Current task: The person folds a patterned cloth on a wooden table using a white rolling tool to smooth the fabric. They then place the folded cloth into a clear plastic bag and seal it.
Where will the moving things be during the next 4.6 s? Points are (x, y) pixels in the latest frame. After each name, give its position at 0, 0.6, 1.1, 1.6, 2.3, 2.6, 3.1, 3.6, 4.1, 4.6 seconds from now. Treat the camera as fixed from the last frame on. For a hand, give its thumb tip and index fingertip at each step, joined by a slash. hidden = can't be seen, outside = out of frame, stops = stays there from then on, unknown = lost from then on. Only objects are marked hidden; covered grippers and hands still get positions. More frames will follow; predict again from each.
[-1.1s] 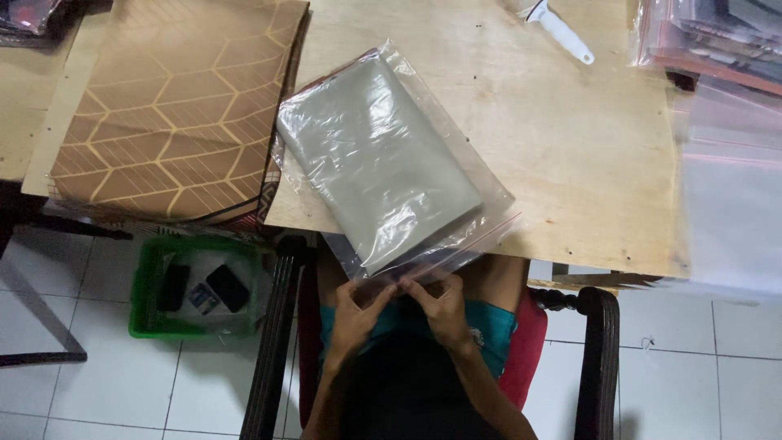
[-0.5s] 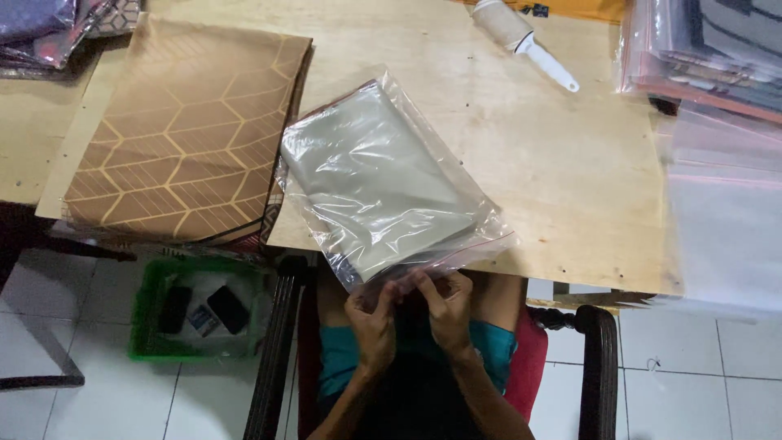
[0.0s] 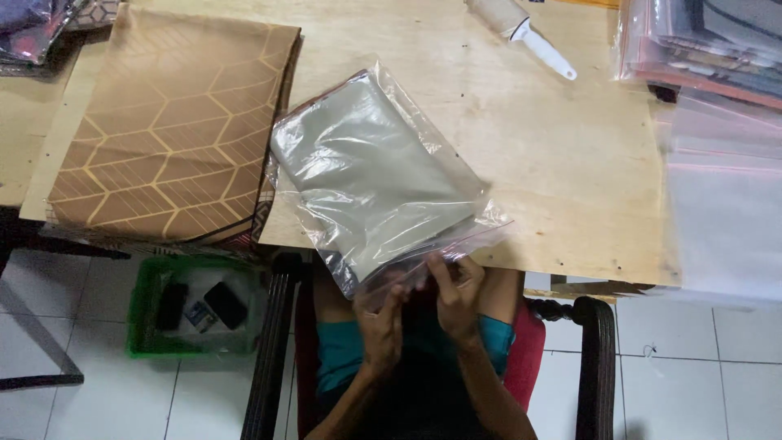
clear plastic bag with folded gray-green cloth: (379, 183) (381, 194) (375, 195) (371, 199) (364, 205) (362, 204) (360, 204) (427, 201) (412, 206) (440, 192)
left hand: (400, 282)/(403, 280) (408, 294)/(406, 289) (405, 286)/(409, 284) (408, 291)/(412, 293) (416, 290)/(416, 295) (415, 290)/(412, 297) (408, 291)/(408, 295) (472, 402)/(488, 383) (437, 312)/(412, 284) (377, 284)/(360, 259)
right hand: (428, 253)/(423, 270) (439, 259)/(426, 277) (422, 274)/(416, 282) (439, 270)/(422, 287) (444, 282)/(438, 294) (458, 274)/(445, 293) (472, 277)/(451, 294) (572, 211)/(582, 203) (382, 120)/(360, 93) (506, 84)/(543, 63)

